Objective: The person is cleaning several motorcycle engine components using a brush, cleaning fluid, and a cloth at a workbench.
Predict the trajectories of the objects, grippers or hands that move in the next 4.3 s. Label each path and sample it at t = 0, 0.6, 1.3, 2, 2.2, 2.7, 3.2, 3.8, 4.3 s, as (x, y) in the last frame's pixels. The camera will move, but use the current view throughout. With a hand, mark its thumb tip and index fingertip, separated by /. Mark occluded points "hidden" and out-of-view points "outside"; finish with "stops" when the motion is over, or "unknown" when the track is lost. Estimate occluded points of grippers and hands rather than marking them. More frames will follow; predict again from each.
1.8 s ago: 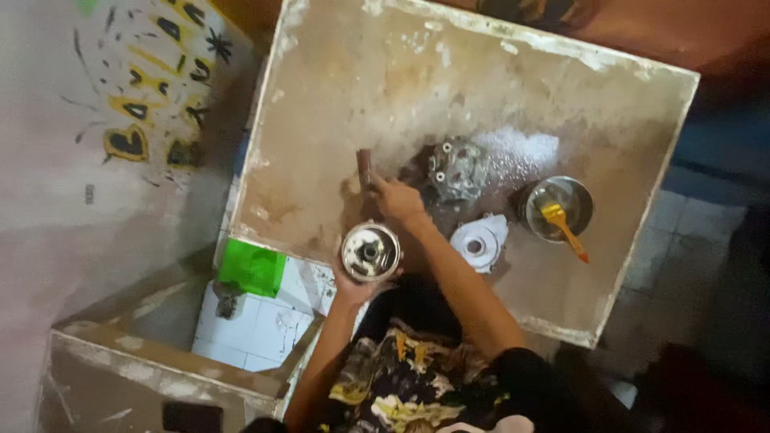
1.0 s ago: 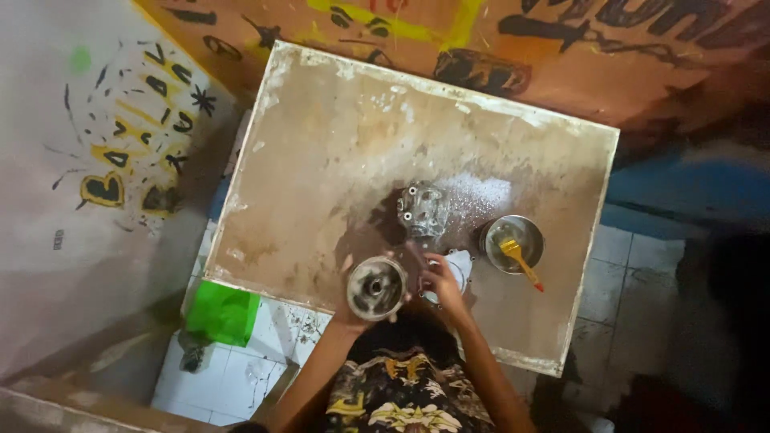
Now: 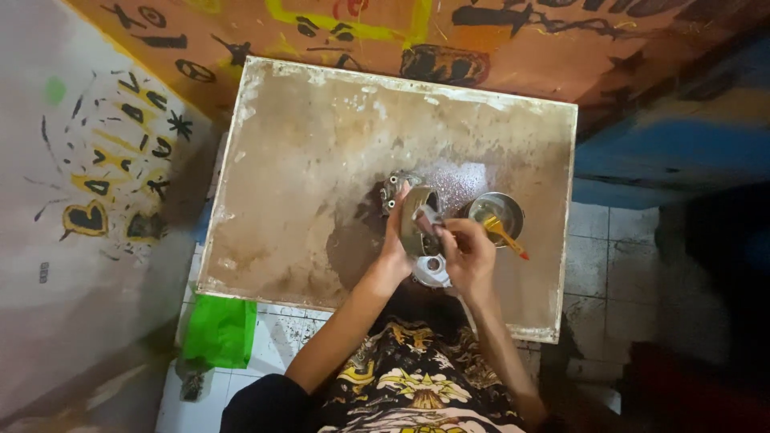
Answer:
round metal flywheel rotor: (417, 220) (422, 215) (424, 214) (430, 218) (427, 227) (428, 224) (431, 217) (434, 226) (435, 212)
folded piece of sandpaper: (427, 221) (440, 214) (427, 209) (434, 205) (440, 207) (445, 203) (428, 229) (444, 194) (436, 229)
left hand: (397, 190)/(422, 198) (404, 186)/(433, 194) (409, 190)/(431, 192) (416, 191)/(442, 201) (416, 197)/(438, 205) (416, 197)/(435, 194) (414, 194)/(432, 185) (420, 191)/(439, 194) (418, 187)/(447, 196)
right hand: (445, 233)/(451, 221) (433, 239)/(436, 215) (443, 234)/(437, 222) (455, 234)/(445, 228) (457, 237)/(442, 222) (460, 227)/(444, 212) (452, 240)/(436, 229) (463, 231)/(446, 213) (459, 255)/(437, 230)

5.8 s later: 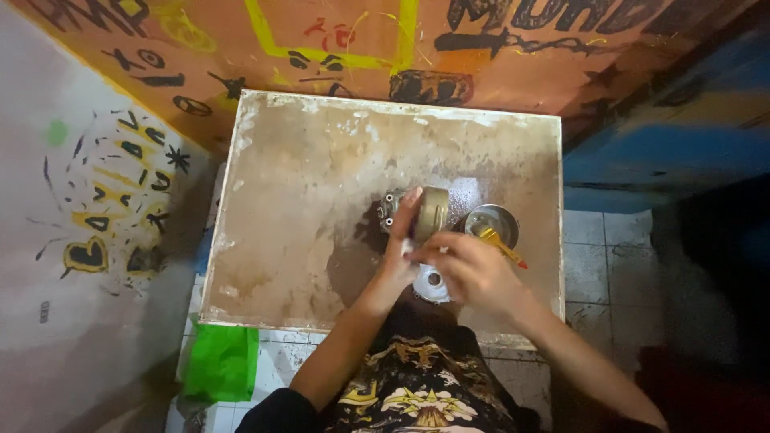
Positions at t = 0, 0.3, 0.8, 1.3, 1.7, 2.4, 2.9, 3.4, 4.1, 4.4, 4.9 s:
round metal flywheel rotor: (431, 216) (425, 232) (420, 236) (427, 241) (430, 252) (425, 237) (426, 222) (419, 224) (420, 231) stops
folded piece of sandpaper: (413, 253) (440, 229) (415, 242) (407, 257) (440, 220) (410, 279) (409, 262) (422, 245) (436, 222) (444, 215) (435, 248)
left hand: (411, 203)/(433, 198) (406, 203)/(427, 195) (403, 203)/(425, 203) (408, 198)/(428, 213) (420, 202)/(440, 217) (406, 197)/(430, 214) (405, 198)/(432, 206) (401, 203)/(423, 211) (398, 198)/(429, 203) (400, 192)/(433, 207) (397, 189)/(426, 205)
right hand: (441, 252)/(426, 244) (451, 238)/(438, 224) (444, 247)/(434, 239) (437, 260)/(424, 251) (458, 247)/(453, 241) (443, 280)/(426, 278) (435, 264)/(423, 260) (448, 256)/(432, 242) (455, 242)/(445, 227) (461, 223)/(459, 212) (454, 276)/(431, 254)

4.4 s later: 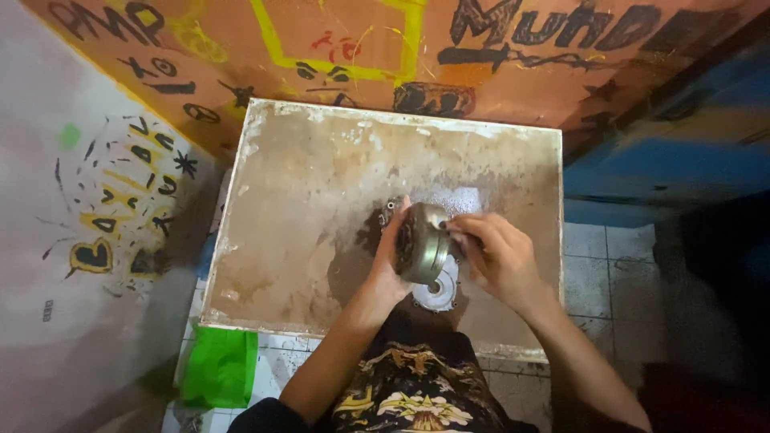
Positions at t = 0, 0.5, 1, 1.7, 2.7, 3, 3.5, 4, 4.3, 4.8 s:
round metal flywheel rotor: (422, 243) (417, 245) (423, 254) (424, 267) (424, 273) (426, 281) (434, 281) (431, 277) (429, 274) (430, 270)
folded piece of sandpaper: (443, 225) (433, 257) (450, 221) (434, 238) (436, 249) (439, 284) (433, 280) (440, 259) (442, 228) (446, 237)
left hand: (401, 201)/(433, 217) (398, 199)/(426, 215) (407, 203)/(439, 219) (417, 211)/(440, 222) (414, 218)/(439, 230) (421, 223)/(443, 236) (427, 228)/(451, 244) (426, 223)/(451, 237) (419, 218)/(444, 232) (417, 210)/(449, 236)
right hand: (459, 233)/(457, 222) (452, 285)/(429, 263) (465, 250)/(460, 237) (471, 273)/(439, 264) (471, 285)/(446, 271) (464, 293)/(450, 278) (462, 294)/(446, 288) (460, 280)/(445, 269) (459, 265)/(444, 259) (465, 274)/(447, 271)

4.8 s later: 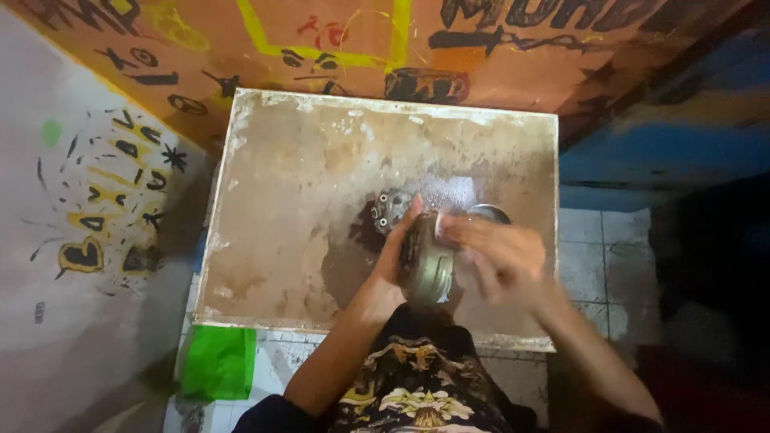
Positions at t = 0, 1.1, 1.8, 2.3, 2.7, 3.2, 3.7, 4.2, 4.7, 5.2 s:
round metal flywheel rotor: (427, 260) (424, 242) (421, 237) (426, 241) (425, 252) (422, 227) (424, 227) (423, 222) (430, 214) (427, 220)
folded piece of sandpaper: (443, 226) (438, 211) (437, 234) (443, 213) (432, 192) (405, 274) (421, 233) (428, 224) (420, 251) (414, 266)
left hand: (413, 199)/(446, 225) (396, 192)/(417, 204) (390, 193)/(406, 196) (404, 198)/(438, 209) (410, 204)/(437, 202) (399, 198)/(429, 204) (396, 196)/(434, 205) (396, 196)/(427, 201) (406, 201)/(439, 212) (404, 208)/(441, 214)
right hand: (462, 264)/(444, 261) (449, 245)/(438, 234) (448, 247)/(436, 239) (450, 242)/(445, 225) (442, 223)/(435, 205) (433, 277)/(416, 268) (445, 250)/(434, 250) (443, 251)/(427, 251) (447, 255)/(438, 259) (441, 263)/(427, 268)

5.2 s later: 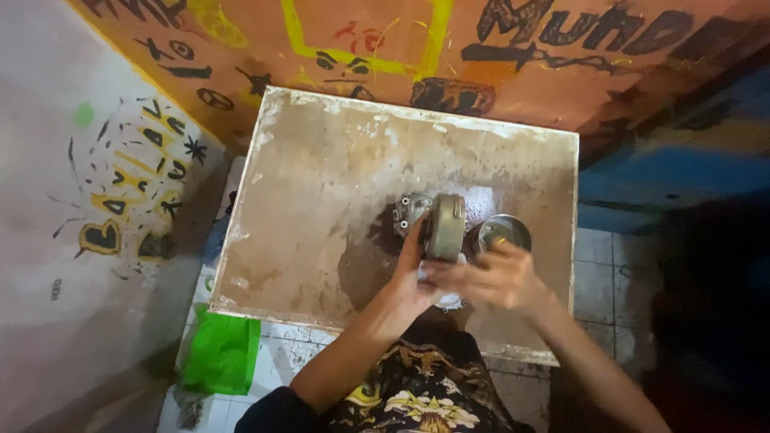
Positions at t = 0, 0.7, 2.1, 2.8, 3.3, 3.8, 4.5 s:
round metal flywheel rotor: (444, 230) (442, 235) (446, 248) (440, 265) (445, 266) (441, 260) (447, 256)
folded piece of sandpaper: (430, 274) (450, 237) (437, 282) (465, 241) (470, 230) (458, 229) (431, 303)
left hand: (421, 216)/(459, 224) (419, 212)/(454, 225) (434, 207)/(468, 234) (432, 215)/(473, 230) (438, 215)/(475, 234) (432, 211)/(464, 229) (435, 214)/(467, 236)
right hand: (456, 273)/(442, 277) (468, 264)/(453, 260) (475, 282)/(459, 275) (476, 279)/(466, 269) (482, 277)/(471, 268) (470, 276)/(453, 277) (478, 275)/(465, 266)

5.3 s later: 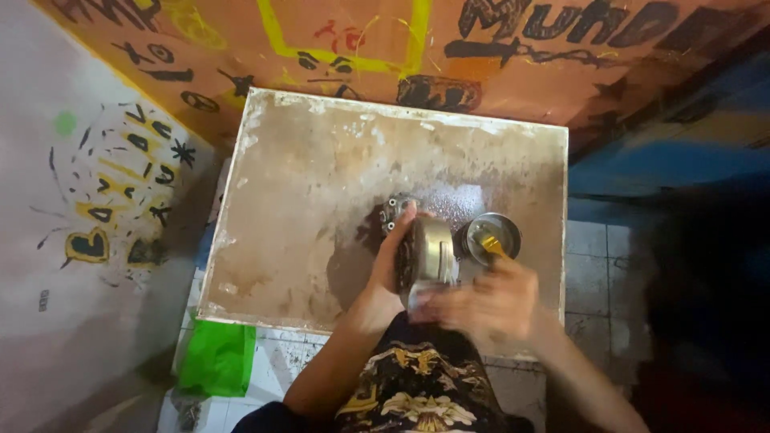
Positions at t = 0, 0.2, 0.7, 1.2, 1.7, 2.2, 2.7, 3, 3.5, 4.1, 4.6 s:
round metal flywheel rotor: (425, 259) (426, 260) (424, 247) (418, 244) (447, 255) (431, 231) (437, 249) (439, 259) (439, 260) (447, 260) (439, 268)
folded piece of sandpaper: (422, 300) (419, 302) (421, 263) (439, 211) (488, 198) (420, 270) (431, 287) (432, 294) (421, 301) (427, 300) (447, 278)
left hand: (407, 207)/(430, 220) (404, 213)/(429, 223) (399, 219)/(439, 234) (385, 210)/(427, 211) (430, 208)/(448, 201) (408, 198)/(450, 218) (414, 214)/(454, 229) (412, 222)/(454, 235) (413, 220)/(461, 235) (414, 224)/(460, 242) (416, 222)/(456, 237)
right hand: (476, 289)/(463, 286) (452, 303)/(435, 299) (451, 273)/(437, 276) (446, 258)/(438, 252) (508, 221)/(503, 208) (447, 277)/(432, 273) (461, 291)/(451, 289) (474, 292)/(458, 286) (458, 296)/(442, 293) (462, 298)/(446, 299) (467, 290)/(453, 290)

